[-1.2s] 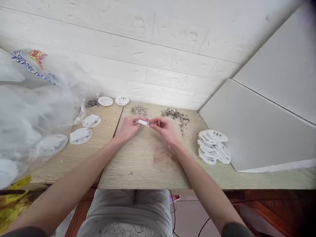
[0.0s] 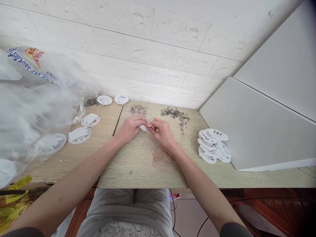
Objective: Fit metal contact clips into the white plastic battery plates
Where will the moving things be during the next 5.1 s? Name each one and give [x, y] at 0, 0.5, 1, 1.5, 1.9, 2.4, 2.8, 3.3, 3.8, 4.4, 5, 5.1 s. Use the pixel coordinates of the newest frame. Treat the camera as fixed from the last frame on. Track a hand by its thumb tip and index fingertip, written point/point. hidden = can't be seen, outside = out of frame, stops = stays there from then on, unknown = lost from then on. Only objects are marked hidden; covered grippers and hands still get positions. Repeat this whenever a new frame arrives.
round white plastic battery plate: [143, 127] [143, 127] [143, 128] [146, 128] [144, 128] [146, 128] [147, 131] [147, 130] [147, 131] [147, 130] [151, 121] [150, 121]
thin wooden stick: [152, 126] [152, 127] [153, 127] [156, 122] [153, 126] [161, 121] [155, 124] [156, 122] [155, 123] [157, 121] [161, 118] [161, 118]
left hand: [143, 123]/[148, 126] [145, 123]/[148, 127] [145, 124]/[148, 129] [146, 125]/[149, 129] [146, 126]/[150, 125] [149, 126]/[147, 121] [152, 129]/[151, 125] [151, 122]/[150, 125] [151, 122]/[150, 126] [152, 124]/[152, 125] [149, 120]/[153, 116] [149, 119]/[152, 115]
right hand: [147, 126]/[145, 129] [147, 127]/[147, 132] [147, 129]/[147, 131] [148, 126]/[148, 125] [146, 128]/[147, 130] [152, 121]/[151, 121] [149, 124]/[148, 126] [150, 123]/[151, 125] [149, 124]/[151, 126] [148, 124]/[153, 122] [153, 118]/[156, 120] [153, 118]/[155, 120]

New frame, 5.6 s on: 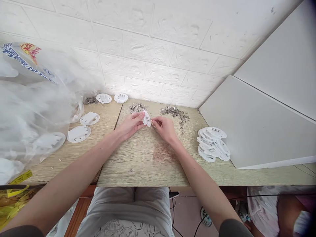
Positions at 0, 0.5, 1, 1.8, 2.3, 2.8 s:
left hand: [145, 113]/[148, 115] [147, 114]/[147, 117] [151, 117]/[150, 117] [148, 114]/[146, 117] stops

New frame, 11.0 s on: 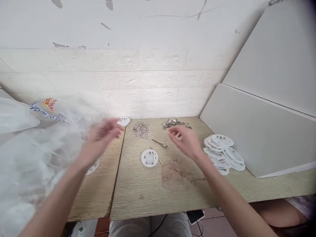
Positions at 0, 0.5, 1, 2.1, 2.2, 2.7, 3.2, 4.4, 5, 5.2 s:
round white plastic battery plate: [150, 158] [150, 158] [148, 152] [142, 143] [142, 143] [143, 143] [146, 150] [146, 152] [146, 149] [146, 148]
slim metal hand tool: [159, 143] [154, 142] [155, 137] [155, 139] [153, 139] [154, 138] [158, 138] [156, 140] [155, 143] [155, 143]
left hand: [129, 132]/[130, 129] [149, 147]/[149, 149] [147, 147]/[146, 147] [143, 139]/[140, 136] [144, 139]/[142, 137] [145, 139]/[142, 137] [149, 145]/[148, 143] [147, 146]/[145, 138] [147, 142]/[143, 133] [146, 143]/[146, 135]
right hand: [172, 130]/[171, 131] [156, 139]/[156, 142] [155, 138]/[153, 138] [152, 143]/[151, 142] [151, 142]/[149, 138] [152, 138]/[150, 139] [154, 139]/[152, 139] [153, 142]/[149, 142] [152, 145]/[148, 148] [152, 145]/[148, 147]

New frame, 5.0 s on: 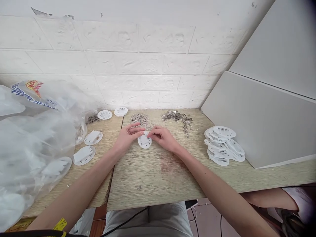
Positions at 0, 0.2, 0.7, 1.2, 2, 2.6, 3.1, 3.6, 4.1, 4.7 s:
round white plastic battery plate: [145, 140] [145, 139] [148, 139] [148, 138] [150, 138] [149, 137] [149, 139] [149, 138] [149, 136] [148, 134]
slim metal hand tool: [154, 134] [154, 135] [155, 134] [155, 134] [161, 129] [160, 131] [160, 132] [160, 131] [159, 131] [159, 129]
left hand: [146, 132]/[142, 123] [145, 133]/[145, 125] [147, 136]/[148, 127] [149, 135]/[150, 129] [152, 140]/[153, 131] [149, 136]/[151, 129] [150, 137]/[152, 130] [151, 137]/[152, 130] [148, 134]/[151, 129] [146, 130]/[151, 128]
right hand: [151, 136]/[147, 138] [151, 136]/[147, 138] [151, 135]/[148, 137] [151, 134]/[149, 136] [154, 135]/[154, 131] [153, 133]/[158, 137] [152, 134]/[160, 137] [152, 133]/[158, 137] [154, 131]/[154, 135] [152, 131]/[152, 133]

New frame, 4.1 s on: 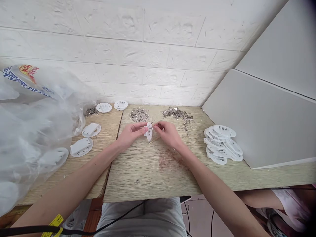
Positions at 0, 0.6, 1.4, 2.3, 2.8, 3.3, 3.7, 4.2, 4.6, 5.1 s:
round white plastic battery plate: [149, 131] [148, 129] [149, 131] [148, 129] [149, 130] [150, 131] [147, 129] [142, 125] stops
thin wooden stick: [155, 140] [155, 140] [155, 140] [155, 140] [155, 140] [155, 140] [155, 140] [153, 134] [151, 125] [151, 125]
left hand: [149, 129]/[151, 124] [147, 124]/[151, 123] [148, 128]/[151, 123] [147, 126]/[149, 121] [149, 129]/[150, 123] [151, 131]/[151, 124] [147, 126]/[149, 122] [140, 118]/[144, 120] stops
right hand: [154, 127]/[154, 131] [153, 126]/[152, 128] [152, 127]/[155, 131] [154, 124]/[158, 129] [153, 125]/[155, 130] [153, 126]/[155, 131] [153, 126]/[153, 130] [154, 134]/[152, 136] [154, 127]/[150, 126] [154, 128]/[151, 127]

